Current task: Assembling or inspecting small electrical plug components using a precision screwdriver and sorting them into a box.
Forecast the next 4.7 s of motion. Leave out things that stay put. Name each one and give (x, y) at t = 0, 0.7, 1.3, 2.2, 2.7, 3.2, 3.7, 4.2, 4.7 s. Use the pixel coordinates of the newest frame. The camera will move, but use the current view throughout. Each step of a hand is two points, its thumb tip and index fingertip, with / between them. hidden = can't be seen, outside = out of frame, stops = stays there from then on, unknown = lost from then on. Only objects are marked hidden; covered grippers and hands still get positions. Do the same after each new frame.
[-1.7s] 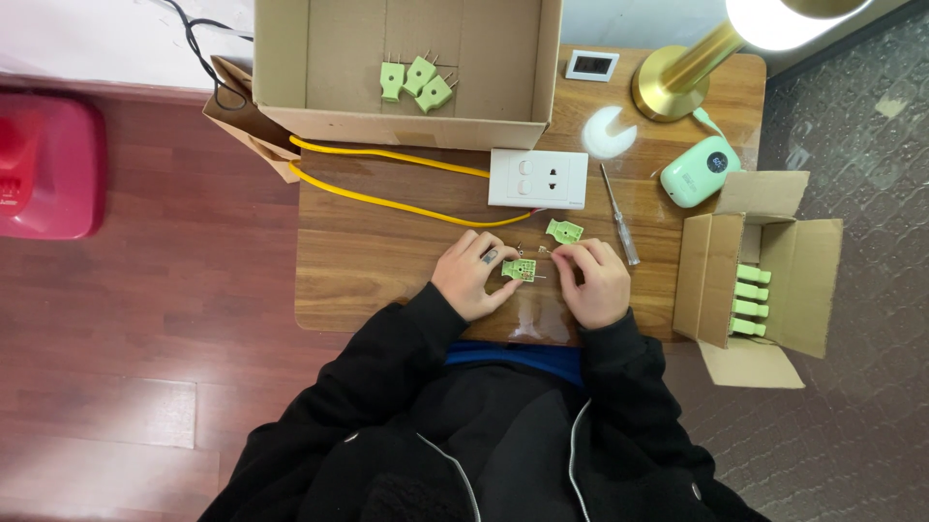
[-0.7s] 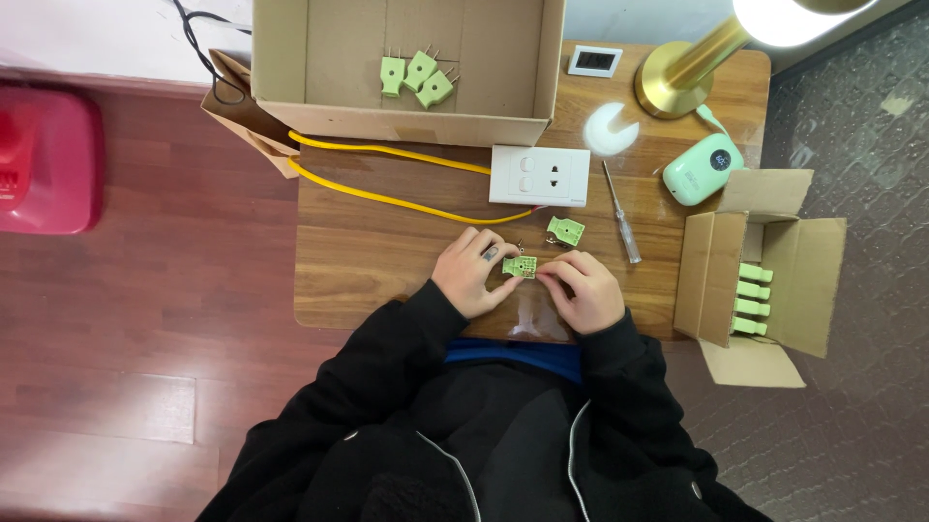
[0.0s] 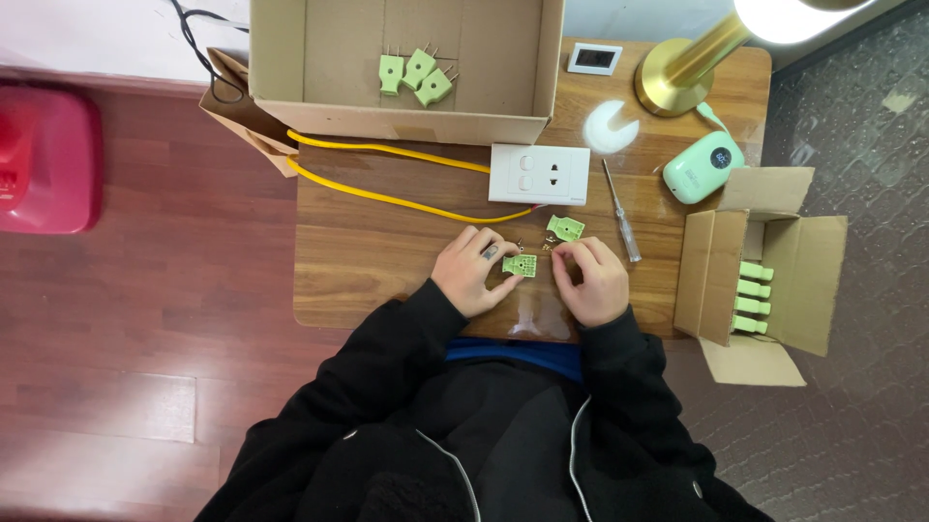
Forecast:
yellow cable: (406, 203) (406, 203) (406, 207) (387, 225) stops
metal plug prong: (547, 251) hidden hidden hidden hidden hidden hidden (547, 255) (533, 268)
left hand: (519, 276)/(515, 255) (512, 241)/(514, 237) (509, 224)/(516, 219) (494, 260)/(498, 261) stops
right hand: (557, 253)/(557, 254) (536, 271)/(539, 254) (534, 275)/(538, 257) (534, 272)/(538, 256) (535, 271)/(536, 254) (534, 272)/(537, 254) (543, 264)/(546, 250) (556, 253)/(556, 254) (544, 266)/(537, 271)

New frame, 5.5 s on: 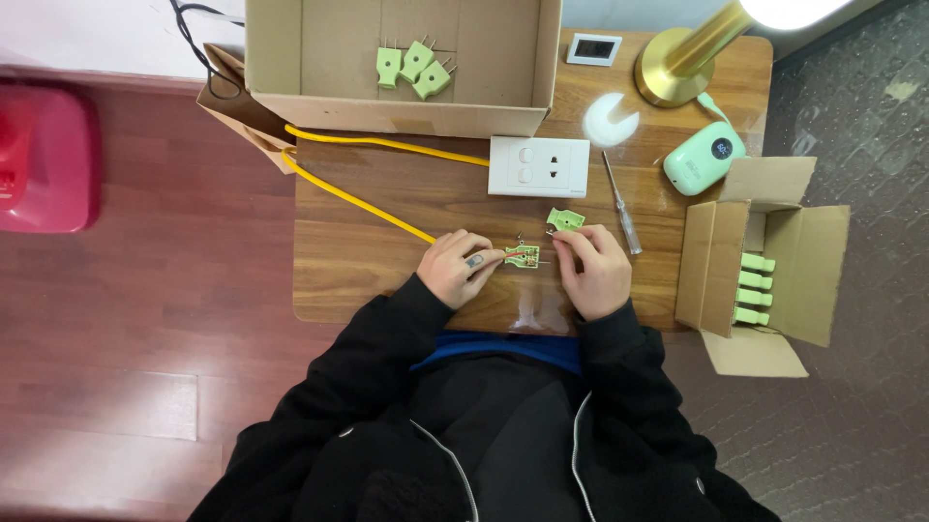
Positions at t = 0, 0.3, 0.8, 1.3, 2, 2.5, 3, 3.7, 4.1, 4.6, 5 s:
green plug cover half: (566, 219) (566, 219) (566, 219) (566, 219) (562, 220) (563, 224) (565, 226) (530, 255) stops
metal plug prong: (550, 232) (547, 237) (540, 248) (535, 252) (543, 253) (543, 253) (543, 253) hidden hidden hidden hidden
right hand: (560, 239)/(556, 239) (555, 239)/(553, 240) (550, 244)/(548, 248) (553, 252)/(540, 257) (561, 234)/(563, 217) (571, 229)/(570, 221) (564, 237)/(577, 215) (534, 266)/(533, 245) (533, 264)/(532, 244) (530, 264)/(528, 246) (526, 268)/(531, 254)

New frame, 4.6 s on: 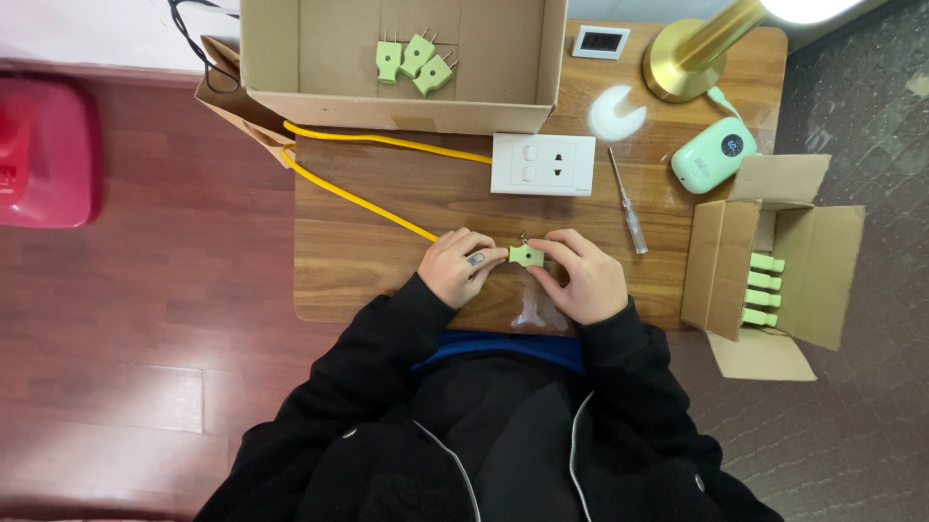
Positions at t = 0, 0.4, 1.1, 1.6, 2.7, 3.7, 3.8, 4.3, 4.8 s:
left hand: (502, 257)/(503, 253) (515, 265)/(508, 250) (527, 264)/(524, 261) (520, 269)/(525, 262) (497, 244)/(501, 239) (528, 267)/(520, 259) (527, 270)/(520, 259) (523, 271)/(522, 257) (520, 272)/(522, 262)

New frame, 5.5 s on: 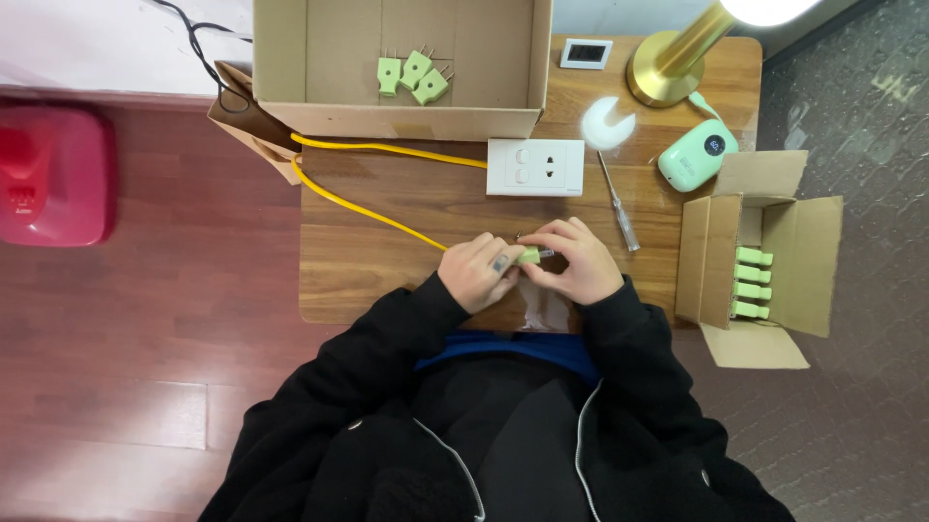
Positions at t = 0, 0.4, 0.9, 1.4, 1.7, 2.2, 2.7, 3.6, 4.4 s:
green plug base half: (530, 257) (516, 229) (514, 220) stops
green plug cover half: (530, 255) (516, 229) (514, 220) stops
yellow cable: (390, 222) (386, 235) (384, 243) stops
clear-handled screwdriver: (617, 203) (617, 203) (617, 203) (617, 203) (617, 203) (617, 203) (616, 201) (583, 251) (566, 252)
left hand: (519, 265)/(518, 255) (517, 242)/(509, 234) (517, 228)/(515, 220) (521, 233)/(519, 228) stops
right hand: (523, 265)/(524, 244) (537, 234)/(532, 225) (532, 231)/(532, 241) (521, 228)/(520, 230) (521, 224)/(521, 227) (523, 228)/(523, 229) (608, 220)/(614, 212) (601, 268)/(599, 255) (579, 258)/(572, 241)

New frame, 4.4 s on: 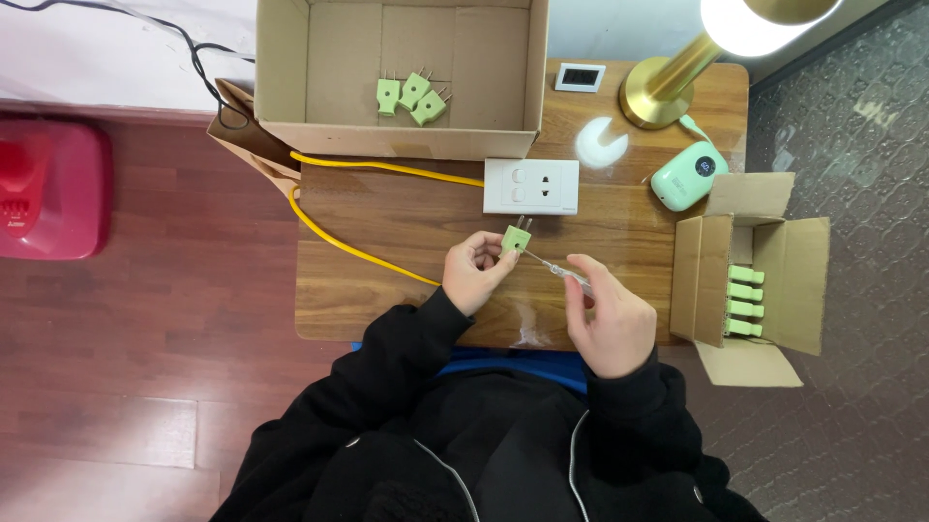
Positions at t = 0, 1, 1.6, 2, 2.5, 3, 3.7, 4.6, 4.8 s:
right hand: (574, 277)/(566, 260) (574, 279)/(575, 267) (566, 283)/(572, 271) (563, 276)/(574, 285) (570, 282)/(576, 278) (562, 274)/(580, 296) (559, 275)/(577, 294) (563, 284)/(569, 289) (563, 283)/(569, 293)

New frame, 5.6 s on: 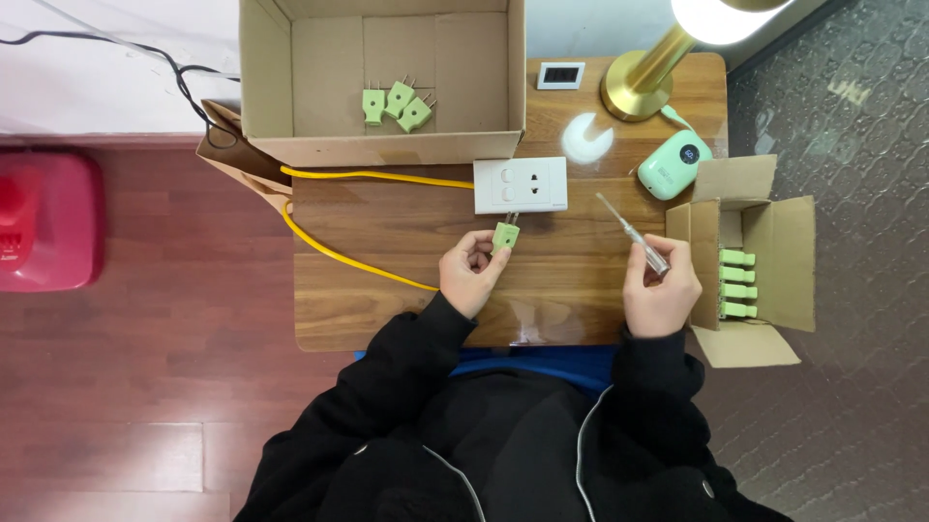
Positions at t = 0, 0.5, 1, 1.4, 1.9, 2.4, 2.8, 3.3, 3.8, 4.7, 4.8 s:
green plug base half: (505, 236) (505, 233) (514, 240) (528, 209) (542, 181) (538, 175) stops
green plug cover half: (505, 236) (505, 233) (514, 240) (528, 209) (542, 181) (538, 175) stops
yellow cable: (372, 270) (371, 266) (375, 266) (389, 250) (411, 204) (408, 192) stops
clear-handled screwdriver: (633, 233) (608, 224) stops
left hand: (506, 250)/(499, 236) (506, 247)/(497, 233) (507, 258)/(504, 239) (509, 248)/(511, 217) (494, 239)/(505, 223) (511, 212)/(494, 188) (514, 213)/(496, 179) (518, 218)/(501, 190) (518, 214)/(496, 199) (511, 211)/(491, 166) (510, 210)/(490, 165)
right hand: (639, 245)/(649, 240) (612, 246)/(623, 229) (519, 260)/(506, 259) (522, 233)/(511, 228) (540, 184)/(539, 170) (531, 179)/(535, 162) stops

